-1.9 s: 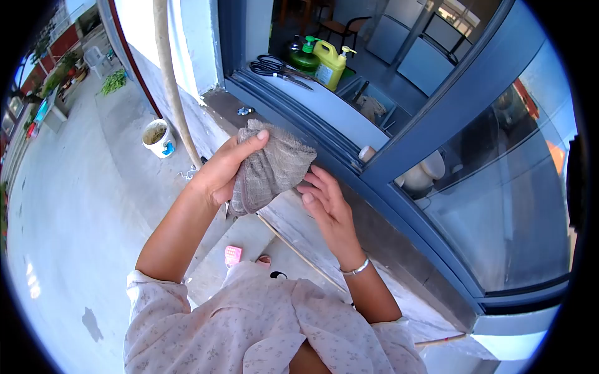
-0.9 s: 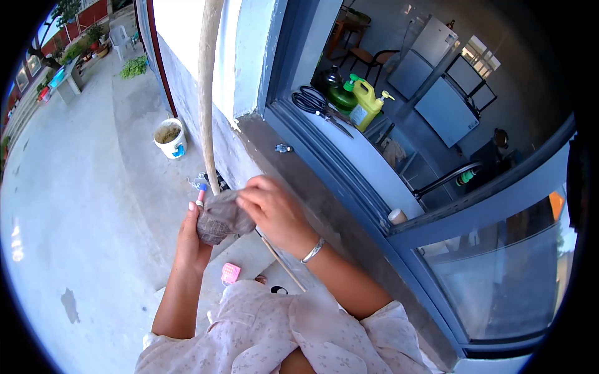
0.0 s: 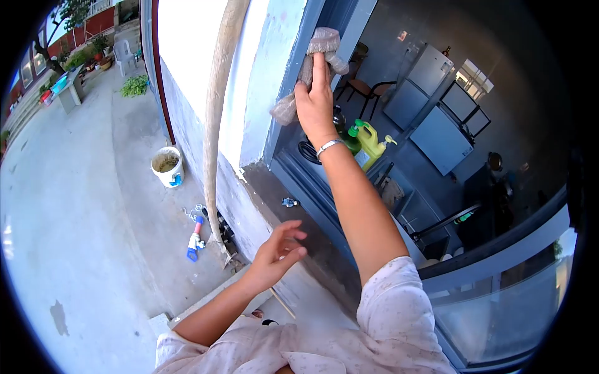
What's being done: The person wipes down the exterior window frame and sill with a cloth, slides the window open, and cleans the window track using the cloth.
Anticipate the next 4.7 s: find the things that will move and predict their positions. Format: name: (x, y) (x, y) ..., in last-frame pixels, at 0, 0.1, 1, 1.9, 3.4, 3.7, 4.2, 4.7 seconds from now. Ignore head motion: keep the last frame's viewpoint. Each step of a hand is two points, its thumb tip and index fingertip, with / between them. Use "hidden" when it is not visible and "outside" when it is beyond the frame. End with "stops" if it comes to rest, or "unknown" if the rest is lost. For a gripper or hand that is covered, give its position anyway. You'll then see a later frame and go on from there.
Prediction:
gray cleaning cloth: (314, 67) (312, 76) (297, 173) (301, 192) (303, 162) (314, 180) (311, 181) (353, 230)
left hand: (303, 252)/(301, 224) (286, 258)/(285, 236) (268, 281)/(267, 262) (241, 281)/(242, 266) (252, 259)/(255, 248) (258, 251)/(261, 241) (281, 244)/(283, 235) (315, 249)/(318, 237)
right hand: (297, 83)/(316, 50) (296, 95)/(309, 63) (305, 166)/(298, 162) (304, 168)/(303, 170) (306, 176)/(294, 160) (320, 188)/(314, 174) (298, 191)/(298, 175) (333, 230)/(337, 221)

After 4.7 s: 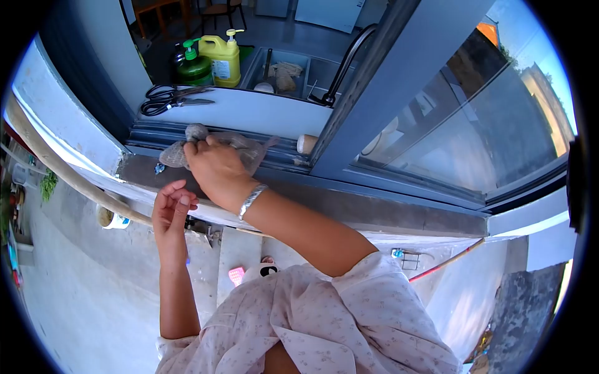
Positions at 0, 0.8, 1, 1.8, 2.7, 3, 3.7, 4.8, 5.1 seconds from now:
gray cleaning cloth: (220, 145) (200, 155) (276, 147) (263, 155) (242, 168) (271, 168) (185, 202) (151, 218) (154, 218)
left hand: (186, 197)/(184, 182) (197, 163)/(195, 125) (259, 158)/(279, 127) (260, 148)/(258, 138) (245, 142)/(234, 140) (272, 158)/(264, 150) (163, 179)/(173, 189) (123, 201)/(141, 204) (125, 200)/(142, 207)
right hand: (199, 163)/(195, 151) (276, 232)/(264, 206) (304, 235)/(296, 211) (316, 235)/(312, 215) (317, 235)/(311, 217) (312, 232)/(306, 214) (257, 158)/(251, 152) (226, 213)/(228, 210) (239, 147)/(236, 146)

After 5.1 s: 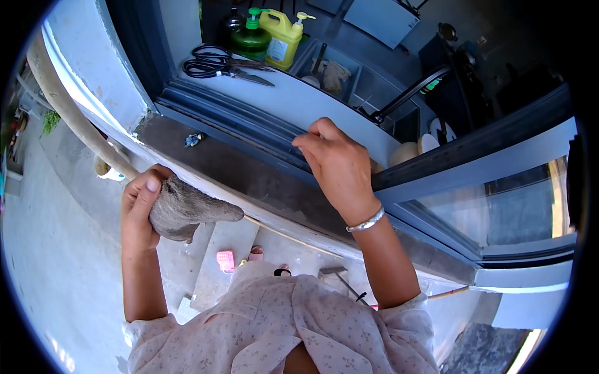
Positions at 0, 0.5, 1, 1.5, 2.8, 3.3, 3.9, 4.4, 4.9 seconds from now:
gray cleaning cloth: (185, 209) (181, 205) (165, 200) (163, 205) (129, 227) (165, 168) (343, 170) (320, 156) (316, 153)
left hand: (152, 179)/(170, 190) (153, 179)/(170, 186) (126, 175)/(150, 182) (125, 181)/(145, 194) (83, 206)/(105, 209) (148, 158)/(141, 139) (342, 180)/(349, 158) (317, 169)/(325, 155) (329, 183)/(331, 166)
right hand: (306, 151)/(302, 149) (293, 147)/(295, 147) (287, 145)/(289, 144) (276, 143)/(278, 140) (230, 140)/(233, 140) (258, 242)/(252, 233) (305, 258)/(306, 250) (311, 260)/(309, 253) (314, 259)/(309, 247)

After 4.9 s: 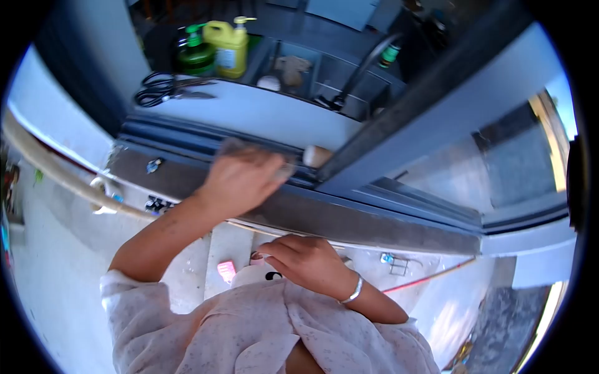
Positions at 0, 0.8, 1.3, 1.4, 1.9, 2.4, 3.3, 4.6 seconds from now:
gray cleaning cloth: (257, 154) (247, 154) (251, 156) (251, 156) (297, 173) (299, 185) (365, 248) (368, 189)
gray-framed sliding window pane: (466, 150) (500, 168) (507, 179) (508, 180) (512, 182) (516, 200) (510, 186) (510, 186)
wooden pestle: (318, 156) (318, 156) (318, 156) (318, 156) (318, 156) (318, 156) (318, 156) (262, 116)
left hand: (278, 182)/(275, 164) (256, 170)/(256, 153) (254, 164)/(251, 148) (253, 162)/(249, 145) (294, 179)/(301, 159) (286, 187)/(294, 169) (366, 261)/(369, 239) (275, 136)/(271, 119)
right hand: (275, 260)/(266, 249) (382, 207)/(372, 196) (408, 216)/(400, 206) (409, 215)/(402, 206) (414, 217)/(410, 202) (421, 216)/(419, 210) (358, 263)/(374, 233) (376, 206)/(379, 194)

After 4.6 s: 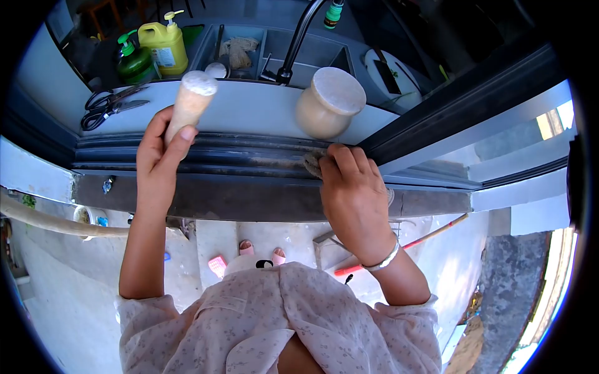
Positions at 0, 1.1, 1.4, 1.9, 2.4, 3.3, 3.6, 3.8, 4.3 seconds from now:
gray cleaning cloth: (316, 165) (314, 162) (320, 144) (325, 205) (261, 195) (289, 180) (293, 186) (300, 193) (321, 191)
wooden pestle: (187, 110) (156, 152) (157, 160) (165, 161) (164, 159) (159, 155) (147, 149) (152, 151) (214, 197)
left hand: (192, 130)/(190, 112) (159, 166)/(151, 148) (158, 172)/(150, 153) (161, 175)/(151, 153) (161, 173)/(150, 153) (154, 171)/(146, 150) (145, 169)/(146, 148) (144, 170)/(146, 153) (215, 217)/(205, 193)
right hand: (330, 182)/(330, 168) (323, 156)/(314, 143) (334, 156)/(331, 147) (325, 164)/(327, 160) (251, 155)/(253, 152) (294, 168)/(292, 147) (302, 177)/(315, 168) (304, 177)/(320, 171) (330, 173)/(345, 167)

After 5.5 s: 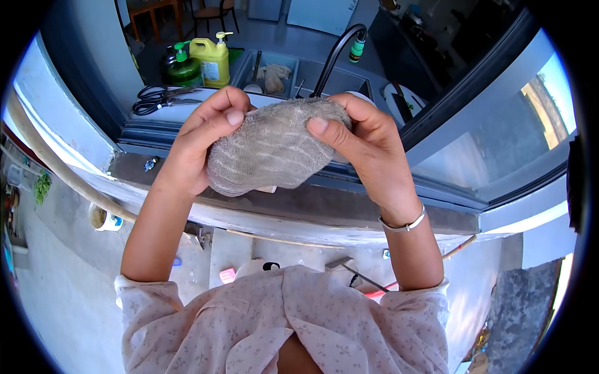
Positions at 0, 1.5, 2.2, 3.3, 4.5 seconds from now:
gray cleaning cloth: (273, 145) (282, 140) (284, 138) (271, 123) (184, 275)
left hand: (238, 115)/(243, 110) (264, 161)/(262, 160) (275, 161)/(274, 160) (258, 134)/(264, 133) (143, 271)/(134, 273)
right hand: (312, 123)/(306, 120) (309, 171)/(310, 171) (295, 166)/(301, 167) (282, 146)/(272, 125) (239, 261)/(219, 251)

